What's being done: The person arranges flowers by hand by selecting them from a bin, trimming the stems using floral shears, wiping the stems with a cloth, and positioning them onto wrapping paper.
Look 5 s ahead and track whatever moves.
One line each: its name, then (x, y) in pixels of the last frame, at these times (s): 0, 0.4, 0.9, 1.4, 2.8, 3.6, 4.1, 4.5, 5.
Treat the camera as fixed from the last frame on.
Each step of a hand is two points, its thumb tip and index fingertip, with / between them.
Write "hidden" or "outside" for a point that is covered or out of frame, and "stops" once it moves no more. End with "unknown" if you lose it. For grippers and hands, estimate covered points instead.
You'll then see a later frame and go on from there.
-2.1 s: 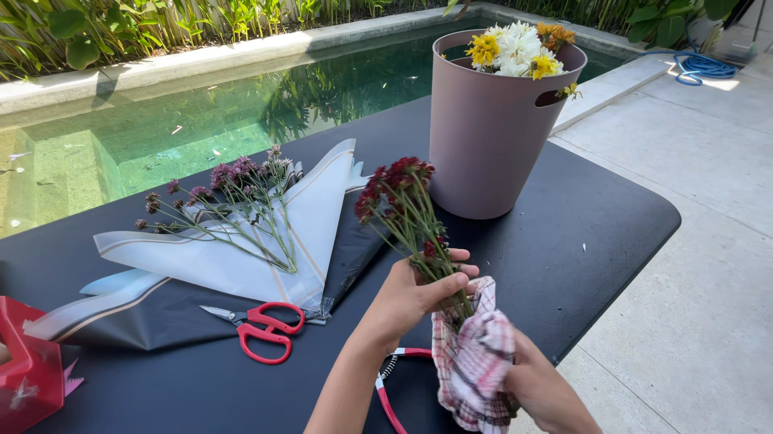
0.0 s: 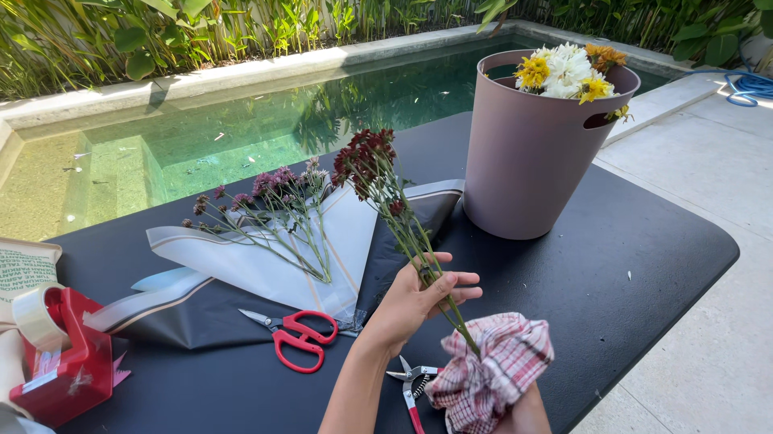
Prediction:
bunch of dark red flowers: (394, 211) (403, 197) (403, 192) (382, 194) (464, 179) (471, 179) (473, 183) (485, 195) (505, 194)
pink plaid cloth: hidden (461, 340) (442, 325) (429, 331) (487, 269) (495, 296) (508, 295) (473, 292) (490, 289)
left hand: (452, 274)/(451, 263) (451, 269)/(444, 259) (432, 266)/(449, 264) (410, 254)/(429, 254) (456, 277)/(468, 237) (443, 282)/(449, 247) (462, 293)/(459, 252) (427, 306)/(452, 249) (462, 286)/(476, 286)

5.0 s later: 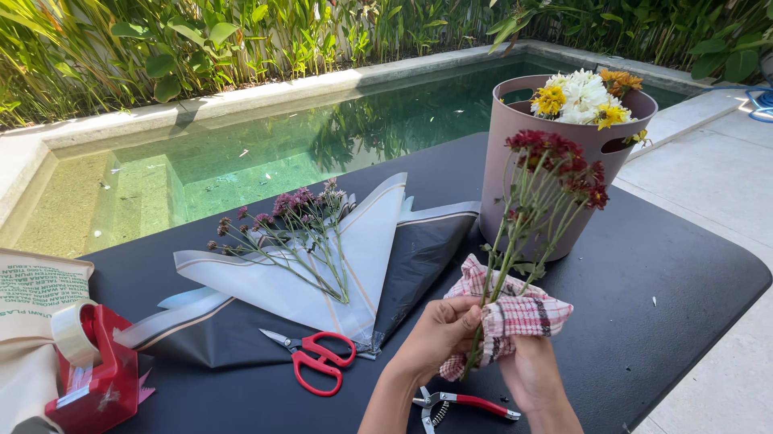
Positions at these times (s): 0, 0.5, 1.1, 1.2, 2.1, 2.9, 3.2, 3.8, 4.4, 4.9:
bunch of dark red flowers: (527, 217) (499, 198) (495, 200) (493, 199) (441, 197) (420, 196) (417, 197) (366, 185) (298, 170) (343, 196)
pink plaid cloth: (512, 312) (511, 303) (502, 285) (496, 288) (479, 316) (464, 361) (505, 339) (520, 342) (508, 306) hidden
left hand: (485, 309)/(498, 309) (474, 305)/(487, 287) (485, 305)/(498, 310) (481, 302)/(493, 307) (461, 287)/(470, 287) (441, 277)/(457, 278) (445, 278)/(459, 280) (395, 262)/(405, 262) (313, 251)/(319, 247) (340, 297)/(342, 284)
right hand: (494, 315)/(484, 304) (494, 309)/(484, 291) (492, 295)/(481, 292) (491, 294)/(482, 303) (472, 307)/(461, 293) (459, 364)/(453, 352) (507, 356)/(517, 335) (534, 357)/(539, 313) (329, 270)/(334, 281) (343, 267)/(353, 274)

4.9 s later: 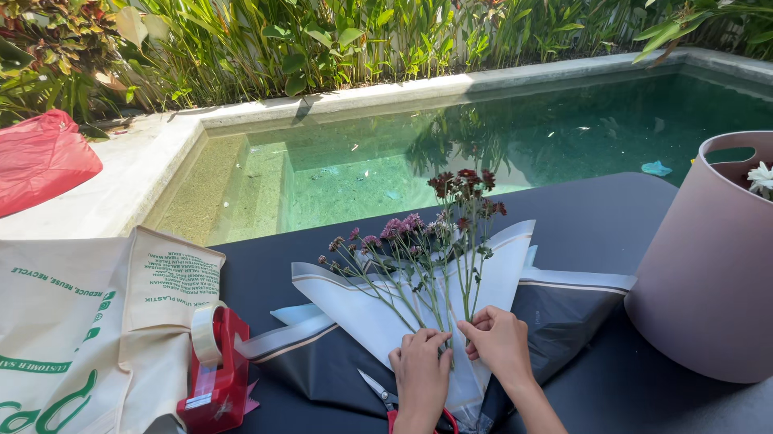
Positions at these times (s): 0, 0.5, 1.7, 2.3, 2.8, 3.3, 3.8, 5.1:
bunch of dark red flowers: (467, 241) (484, 261) (475, 267) (469, 268) (469, 268) (469, 268) (469, 268) (479, 254)
piece of clear tape: hidden hidden hidden hidden hidden (181, 400) (217, 431) (502, 283)
left hand: (448, 356)/(451, 339) (452, 362)/(454, 347) (457, 367)/(455, 344) (274, 373)/(284, 352) outside/(170, 401) outside/(172, 405) outside/(176, 405) (473, 314)/(467, 291)
right hand: (459, 326)/(469, 336) (460, 329)/(466, 316) (480, 313)/(470, 305) (323, 367)/(309, 364) (201, 390)/(198, 403) (181, 403)/(181, 412) outside (506, 281)/(503, 287)

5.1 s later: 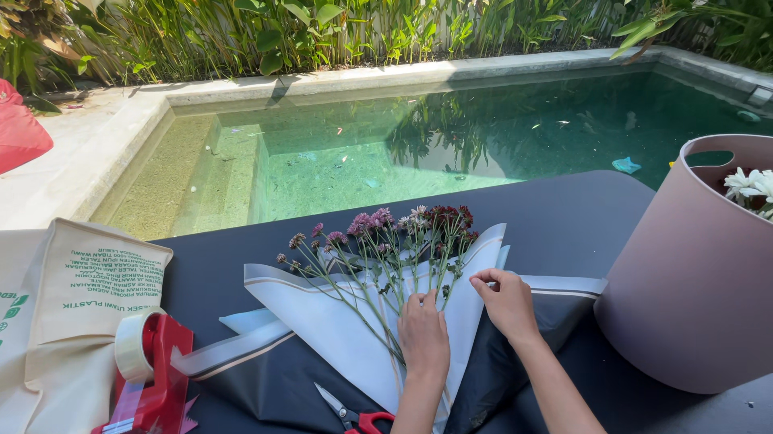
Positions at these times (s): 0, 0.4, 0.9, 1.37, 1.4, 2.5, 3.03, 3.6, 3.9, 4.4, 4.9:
piece of clear tape: (470, 282) (455, 286) (449, 289) (449, 295) (449, 295) hidden hidden hidden hidden hidden hidden
left hand: (439, 314)/(433, 290) (435, 319)/(442, 298) (439, 318)/(446, 306) (441, 318)/(446, 308) (441, 318)/(446, 309) (443, 317)/(450, 318) (442, 320)/(449, 318) (427, 353)/(437, 329) (324, 373)/(338, 344) outside/(123, 433) outside/(126, 431)
right hand: (474, 280)/(471, 286) (465, 281)/(457, 291) (459, 279)/(453, 293) (457, 284)/(454, 296) (456, 285)/(454, 295) (471, 299)/(454, 285) (488, 311)/(454, 291) (485, 317)/(461, 285) (394, 322)/(368, 307) (142, 403)/(138, 422) (134, 400)/(137, 407)

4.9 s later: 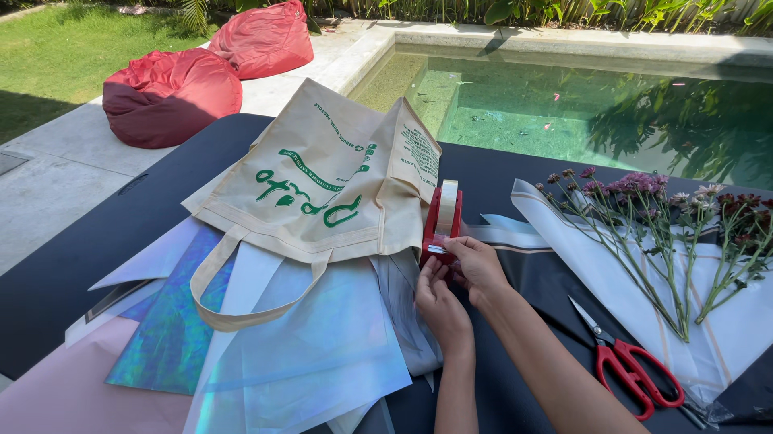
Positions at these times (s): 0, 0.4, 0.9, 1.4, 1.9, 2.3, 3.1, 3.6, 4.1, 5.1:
piece of clear tape: hidden hidden (434, 260) (435, 270) (460, 275) (684, 268) (766, 295) (768, 289) (727, 260) (712, 268)
left hand: (435, 281)/(433, 258) (437, 273)/(434, 258) (430, 259)/(446, 263) (432, 269)/(440, 274) (441, 278)/(455, 275) (563, 275)/(577, 276) (699, 309)/(694, 298) (709, 311)/(721, 282) (697, 318)/(724, 285) (689, 330)/(713, 289)
right hand: (445, 239)/(445, 245) (444, 233)/(442, 239) (437, 262)/(437, 267) (439, 273)/(440, 275) (470, 272)/(467, 278) (686, 257)/(680, 267) outside/(765, 300) outside/(769, 293) (734, 258)/(727, 261) (719, 265)/(712, 273)

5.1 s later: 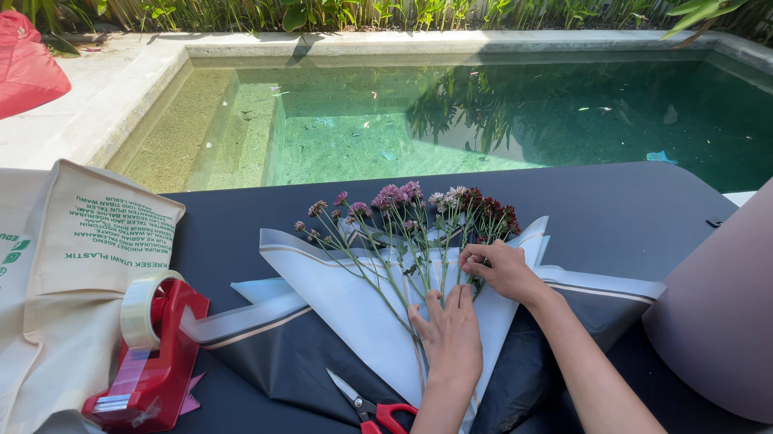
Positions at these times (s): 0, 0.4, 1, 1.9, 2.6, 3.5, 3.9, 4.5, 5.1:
right hand: (464, 261)/(462, 270) (466, 265)/(463, 272) (469, 270)/(459, 273) (469, 270)/(459, 260) (490, 267)/(472, 259) (485, 276)/(459, 272) (484, 280)/(456, 274) (466, 285)/(453, 271) (469, 287)/(453, 268)

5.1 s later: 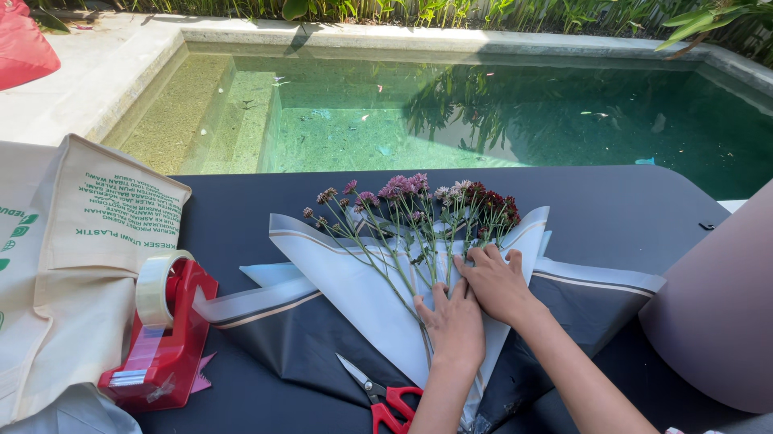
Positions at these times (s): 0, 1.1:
left hand: (465, 315)/(474, 284) (463, 283)/(441, 274)
right hand: (473, 278)/(458, 259) (493, 290)/(465, 269)

